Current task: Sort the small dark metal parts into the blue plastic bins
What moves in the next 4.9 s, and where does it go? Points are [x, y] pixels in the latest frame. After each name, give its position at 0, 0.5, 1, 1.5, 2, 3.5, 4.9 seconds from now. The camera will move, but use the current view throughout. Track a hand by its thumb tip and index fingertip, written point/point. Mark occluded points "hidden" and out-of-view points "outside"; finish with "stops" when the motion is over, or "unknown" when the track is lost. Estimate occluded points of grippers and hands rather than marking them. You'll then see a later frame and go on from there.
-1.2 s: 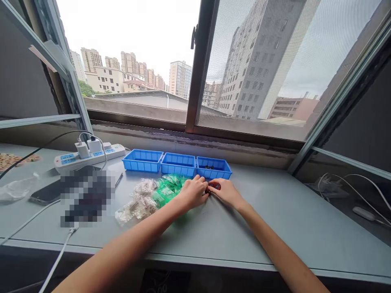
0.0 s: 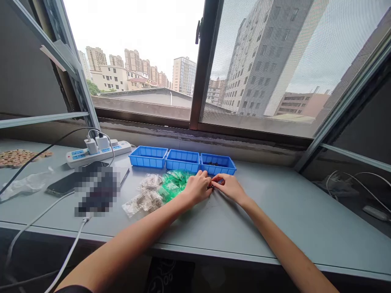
small dark metal part: [211, 181] [211, 177] [211, 171] [213, 167] [213, 169] [221, 167] hidden
left hand: [211, 188]/[209, 187] [211, 184]/[209, 181] [211, 176]/[209, 175] [212, 171]/[212, 169] [212, 171]/[211, 170] [207, 178]/[208, 181] [212, 185]/[210, 187]
right hand: [212, 182]/[211, 185] [211, 179]/[210, 179] [210, 173]/[209, 172] [214, 169]/[213, 166] [212, 170]/[212, 167] [219, 167]/[219, 170] [213, 186]/[211, 187]

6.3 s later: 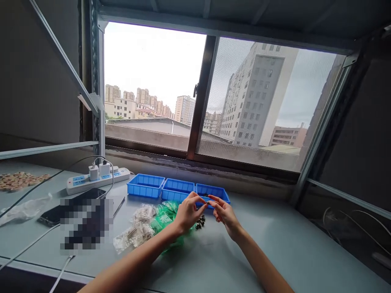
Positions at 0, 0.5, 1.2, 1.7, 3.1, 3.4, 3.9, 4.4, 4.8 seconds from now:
small dark metal part: [208, 202] [210, 201] [209, 199] [217, 201] [213, 204] [213, 203] [210, 204] [215, 203] [215, 206]
left hand: [207, 204]/[206, 206] [212, 203]/[212, 202] [210, 200]/[210, 202] [212, 200]/[209, 203] [214, 203]/[214, 205] [215, 210]/[216, 212] [204, 201]/[208, 204] [196, 193]/[202, 197] [198, 193]/[203, 198]
right hand: [208, 201]/[207, 196] [210, 201]/[208, 199] [210, 205]/[207, 199] [217, 201]/[215, 200] [211, 205]/[208, 201] [210, 204]/[207, 200] [208, 206]/[206, 203] [214, 202]/[211, 205] [211, 203]/[213, 210]

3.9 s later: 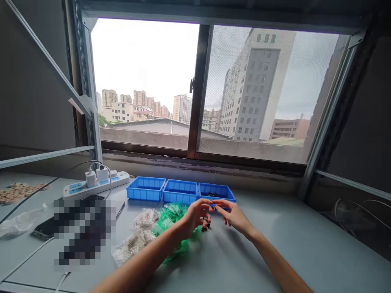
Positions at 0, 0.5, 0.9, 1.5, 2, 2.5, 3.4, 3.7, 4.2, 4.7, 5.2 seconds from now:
small dark metal part: [214, 205] [219, 204] [219, 207] [220, 204] [229, 197] hidden hidden hidden hidden hidden hidden
left hand: [208, 202]/[212, 205] [198, 194]/[205, 198] [200, 194]/[206, 199] [201, 193]/[208, 198] [195, 189]/[203, 190] [209, 202]/[216, 208] [217, 200]/[216, 203] [220, 205]/[211, 210] [216, 201]/[213, 206] [216, 203]/[213, 208] [217, 202]/[216, 208]
right hand: [212, 207]/[210, 204] [218, 202]/[215, 206] [215, 204]/[217, 211] [216, 203]/[219, 206] [224, 197]/[226, 194] [211, 220]/[213, 218] [216, 204]/[216, 210] [217, 201]/[216, 207] [214, 206]/[212, 203] [209, 213]/[208, 203] [211, 211]/[210, 201]

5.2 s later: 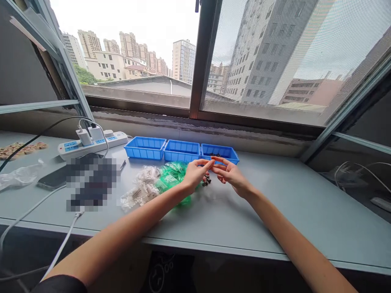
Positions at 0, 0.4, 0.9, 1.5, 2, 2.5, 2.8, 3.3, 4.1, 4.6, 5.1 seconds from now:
small dark metal part: [213, 163] [213, 162] [219, 157] hidden hidden hidden hidden hidden hidden hidden hidden
small dark metal part: hidden hidden hidden hidden hidden hidden hidden [204, 181] [207, 174] stops
left hand: [218, 161]/[215, 166] [219, 156]/[211, 163] [213, 155]/[207, 161] [214, 154]/[212, 157] [212, 151]/[208, 157] [202, 149]/[205, 156] [200, 149]/[203, 156] [203, 154]/[204, 162] [195, 149]/[196, 161] [202, 163]/[198, 169] [205, 167]/[202, 173]
right hand: [210, 168]/[209, 160] [211, 164]/[207, 161] [220, 155]/[215, 157] [222, 157]/[222, 153] [223, 161]/[221, 154] [208, 185]/[207, 178] [206, 183]/[206, 180] [205, 180]/[207, 180] [211, 174]/[209, 173] [209, 177]/[204, 176] [209, 177]/[206, 177]

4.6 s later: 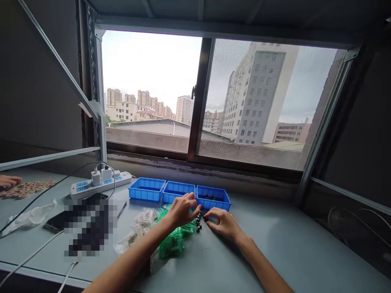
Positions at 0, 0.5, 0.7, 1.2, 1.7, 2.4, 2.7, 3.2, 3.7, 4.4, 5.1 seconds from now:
small dark metal part: [206, 218] [206, 221] [206, 215] [208, 208] [206, 206] [205, 209] [204, 206] [217, 203] hidden hidden hidden
left hand: [199, 207]/[196, 213] [202, 211]/[200, 217] [202, 213]/[206, 214] [205, 214]/[208, 214] [204, 208]/[207, 206] [205, 211]/[207, 210] [203, 208]/[205, 207] [204, 212]/[201, 219] [207, 210]/[200, 216] [199, 216]/[197, 218] [202, 221]/[205, 214]
right hand: [208, 223]/[202, 221] [207, 223]/[204, 223] [208, 218]/[205, 218] [207, 207]/[207, 205] [206, 208]/[204, 205] [206, 210]/[204, 205] [205, 210]/[203, 205] [217, 202]/[216, 203] [219, 198]/[221, 195] [207, 220]/[206, 221] [209, 221]/[206, 220]

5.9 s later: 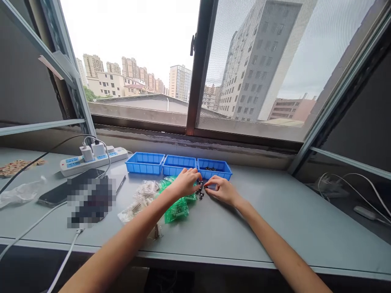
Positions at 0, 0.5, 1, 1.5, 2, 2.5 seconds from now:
small dark metal part: [205, 186] [206, 180] [206, 175] [208, 174] [213, 171] hidden
left hand: [200, 186]/[200, 183] [201, 184]/[203, 179] [202, 179]/[207, 176] [203, 175]/[207, 175] [208, 178]/[208, 175] [207, 184]/[204, 183]
right hand: [205, 189]/[203, 188] [205, 181]/[206, 181] [207, 177]/[206, 178] [209, 177]/[207, 176] [213, 172]/[213, 171] [214, 171]/[211, 172]

